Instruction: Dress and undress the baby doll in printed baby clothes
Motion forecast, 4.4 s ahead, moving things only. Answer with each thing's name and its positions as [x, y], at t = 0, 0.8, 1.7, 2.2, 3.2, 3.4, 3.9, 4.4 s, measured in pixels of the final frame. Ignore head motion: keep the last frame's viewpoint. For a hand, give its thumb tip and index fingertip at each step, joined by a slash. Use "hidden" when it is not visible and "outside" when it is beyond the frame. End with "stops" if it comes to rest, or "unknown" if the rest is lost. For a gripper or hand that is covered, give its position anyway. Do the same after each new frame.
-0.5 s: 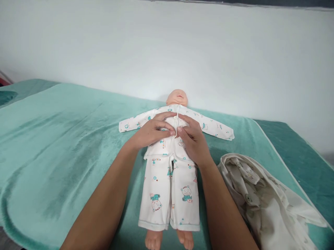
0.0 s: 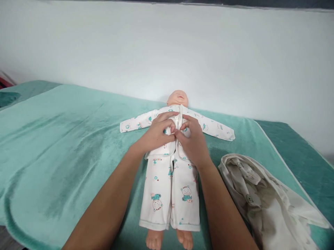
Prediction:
baby doll in printed overalls: [174, 158] [174, 158] [174, 158] [174, 158] [178, 154] [179, 155] [191, 153] [188, 157]
white printed baby shirt: [175, 131] [175, 130] [171, 130] [150, 136] [151, 138] [153, 139] [160, 137] [157, 139]
left hand: [174, 135]/[171, 134] [159, 113]/[159, 115] [153, 117]/[159, 109] [147, 116]/[152, 111] [146, 115]/[150, 112] [145, 116]/[150, 111] [146, 121]/[148, 118] [146, 119]/[143, 116]
right hand: [177, 130]/[182, 130] [189, 123]/[191, 128] [194, 119]/[186, 110] [195, 110]/[189, 102] [152, 121]/[153, 118] [156, 118]/[155, 116] [169, 111]/[170, 111] [164, 113]/[163, 112]

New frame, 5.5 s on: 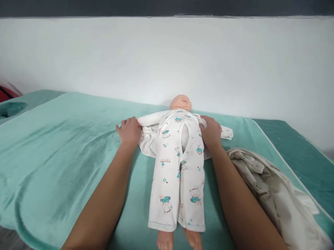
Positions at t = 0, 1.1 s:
white printed baby shirt: [150, 140] [204, 141]
left hand: [137, 125]/[137, 119] [202, 128]/[203, 124]
right hand: [203, 124]/[200, 116] [210, 123]/[207, 120]

